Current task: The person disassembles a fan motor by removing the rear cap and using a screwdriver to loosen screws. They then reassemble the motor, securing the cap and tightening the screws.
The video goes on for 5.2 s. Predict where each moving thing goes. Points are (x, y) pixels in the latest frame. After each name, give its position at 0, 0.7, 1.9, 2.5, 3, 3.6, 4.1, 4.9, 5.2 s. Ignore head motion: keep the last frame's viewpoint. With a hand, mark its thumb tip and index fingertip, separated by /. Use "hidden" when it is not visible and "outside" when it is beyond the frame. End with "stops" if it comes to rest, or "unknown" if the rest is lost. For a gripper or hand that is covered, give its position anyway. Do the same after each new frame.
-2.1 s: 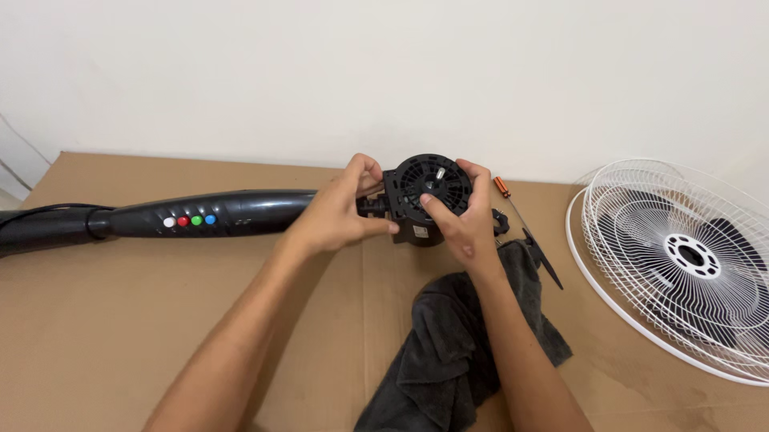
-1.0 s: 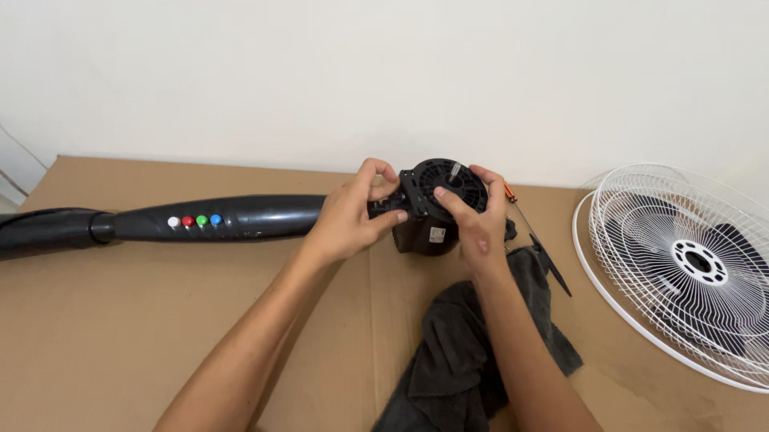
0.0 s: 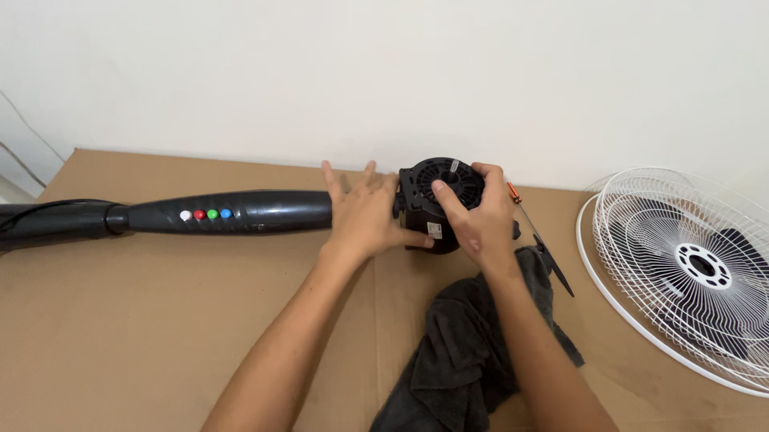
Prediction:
left hand: (430, 253)/(388, 178) (426, 246)/(403, 202) (423, 229)/(400, 197) (430, 234)/(394, 151) (432, 242)/(403, 172) (439, 232)/(406, 167) (466, 239)/(404, 160) (465, 212)/(411, 164) (461, 214)/(413, 162)
right hand: (438, 184)/(476, 165) (426, 229)/(418, 188) (406, 225)/(403, 175) (401, 258)/(404, 175) (470, 199)/(485, 172) (467, 203)/(461, 190) (423, 243)/(465, 175) (421, 239)/(462, 179) (472, 206)/(466, 173)

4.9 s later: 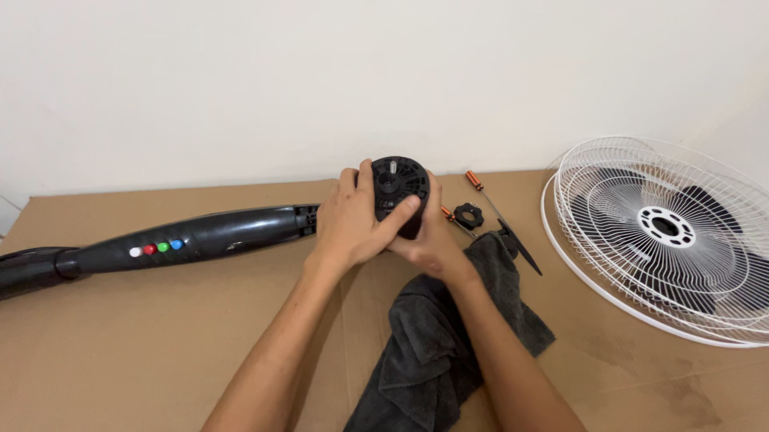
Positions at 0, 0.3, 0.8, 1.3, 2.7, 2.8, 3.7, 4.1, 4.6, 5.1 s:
black fan motor with stand pole: (398, 199) (398, 200) (399, 201) (392, 202) (395, 217) (395, 217) (396, 200) stops
left hand: (417, 204)/(362, 163) (414, 206)/(362, 160) (406, 201)/(362, 157) (362, 187)/(346, 168) (393, 262)/(379, 186) (393, 260)/(381, 184) (395, 241)/(375, 169) (378, 245)/(358, 166) (397, 225)/(358, 169) (388, 245)/(345, 157)
right hand: (381, 236)/(415, 170) (425, 196)/(419, 163) (429, 197)/(424, 164) (409, 199)/(409, 173) (435, 189)/(410, 179) (435, 188)/(411, 180) (386, 235)/(417, 173) (386, 248)/(416, 171) (369, 227)/(408, 171) (373, 229)/(410, 172)

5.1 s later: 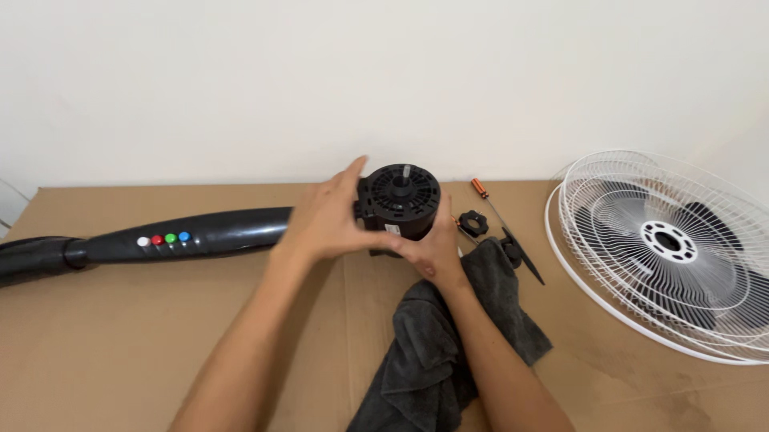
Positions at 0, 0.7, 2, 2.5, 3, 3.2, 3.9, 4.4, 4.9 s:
left hand: (394, 252)/(354, 163) (332, 234)/(325, 206) (341, 226)/(324, 210) (368, 232)/(344, 199) (387, 215)/(341, 218) (385, 205)/(341, 215) (371, 196)/(343, 212) (366, 194)/(339, 212) (366, 186)/(337, 221)
right hand: (379, 236)/(419, 181) (388, 226)/(423, 185) (390, 223)/(417, 189) (390, 221)/(417, 192) (388, 225)/(419, 187) (391, 223)/(416, 194) (388, 234)/(422, 193) (387, 239)/(421, 192) (385, 243)/(423, 189)

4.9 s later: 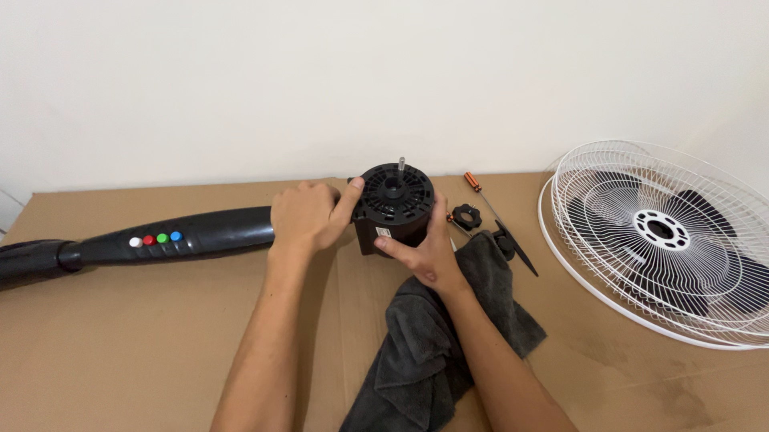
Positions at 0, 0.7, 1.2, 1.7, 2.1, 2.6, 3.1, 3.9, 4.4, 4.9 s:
small black oscillation knob: hidden hidden hidden hidden hidden hidden (487, 258) (499, 217) (483, 217) (446, 231)
right hand: (378, 241)/(414, 185) (376, 247)/(411, 186) (375, 250)/(405, 188) (377, 252)/(407, 187) (377, 250)/(404, 188) (438, 211)/(440, 181) (475, 258)/(481, 261) (496, 221)/(499, 212) (474, 220)/(477, 210) (453, 227)/(456, 219)

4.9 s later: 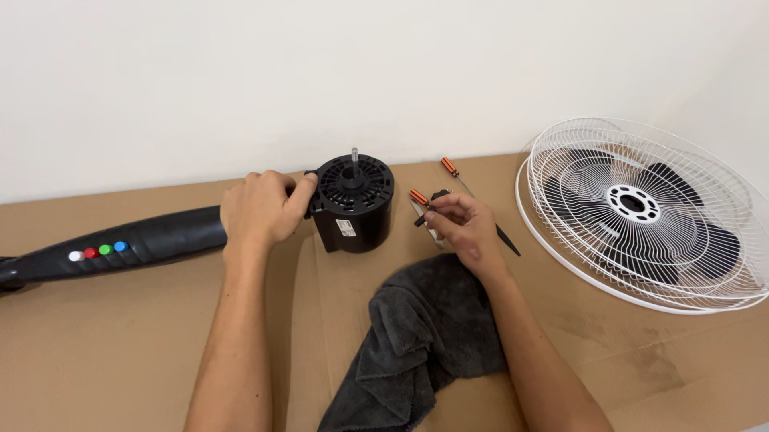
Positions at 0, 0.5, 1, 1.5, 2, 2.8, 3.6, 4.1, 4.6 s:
black lobed ring nut: (441, 198) (441, 198) (441, 198) (441, 198) (444, 199) (472, 190) hidden hidden (465, 212)
small metal screw: hidden hidden hidden hidden hidden (448, 190) hidden hidden (402, 202)
right hand: (428, 215)/(431, 206) (405, 228)/(406, 218) (425, 234)/(425, 216) (482, 190)/(475, 180) (443, 211)/(459, 198) (468, 194)/(485, 189) (454, 198)/(456, 190) (438, 192)/(450, 195) (409, 209)/(408, 205)

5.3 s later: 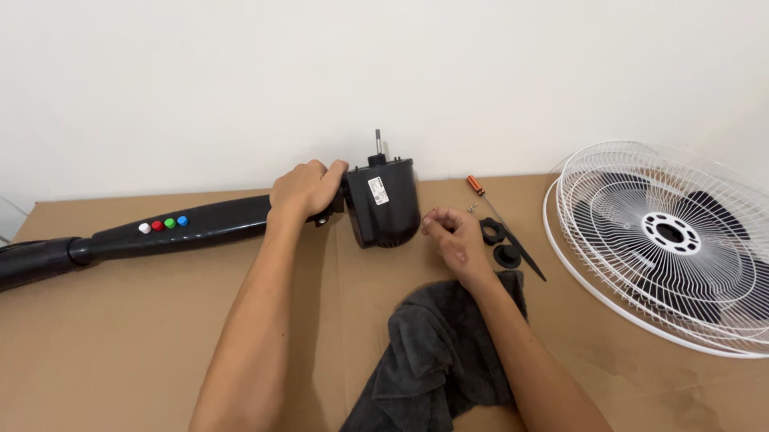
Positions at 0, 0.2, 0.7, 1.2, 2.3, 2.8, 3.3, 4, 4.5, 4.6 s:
small black oscillation knob: hidden hidden hidden hidden hidden (408, 237) (395, 237) (390, 235) (392, 238) (389, 242)
small metal screw: (423, 227) (425, 228) (424, 219) (400, 223) (387, 232) (383, 229) (390, 235) hidden hidden hidden
left hand: (339, 165)/(327, 194) (337, 160)/(322, 182) (336, 142)/(321, 174) (394, 219)/(392, 214) (375, 233)/(378, 221) (373, 228)/(375, 220) (387, 239)/(384, 229) (376, 240)/(378, 222) (393, 246)/(395, 230) (390, 247)/(395, 228)
right hand: (427, 220)/(424, 224) (427, 221)/(426, 225) (425, 221)/(424, 224) (405, 231)/(406, 222) (425, 239)/(437, 211) (408, 248)/(413, 212) (393, 247)/(414, 195) (392, 245)/(410, 193) (390, 250)/(397, 209) (388, 251)/(392, 213)

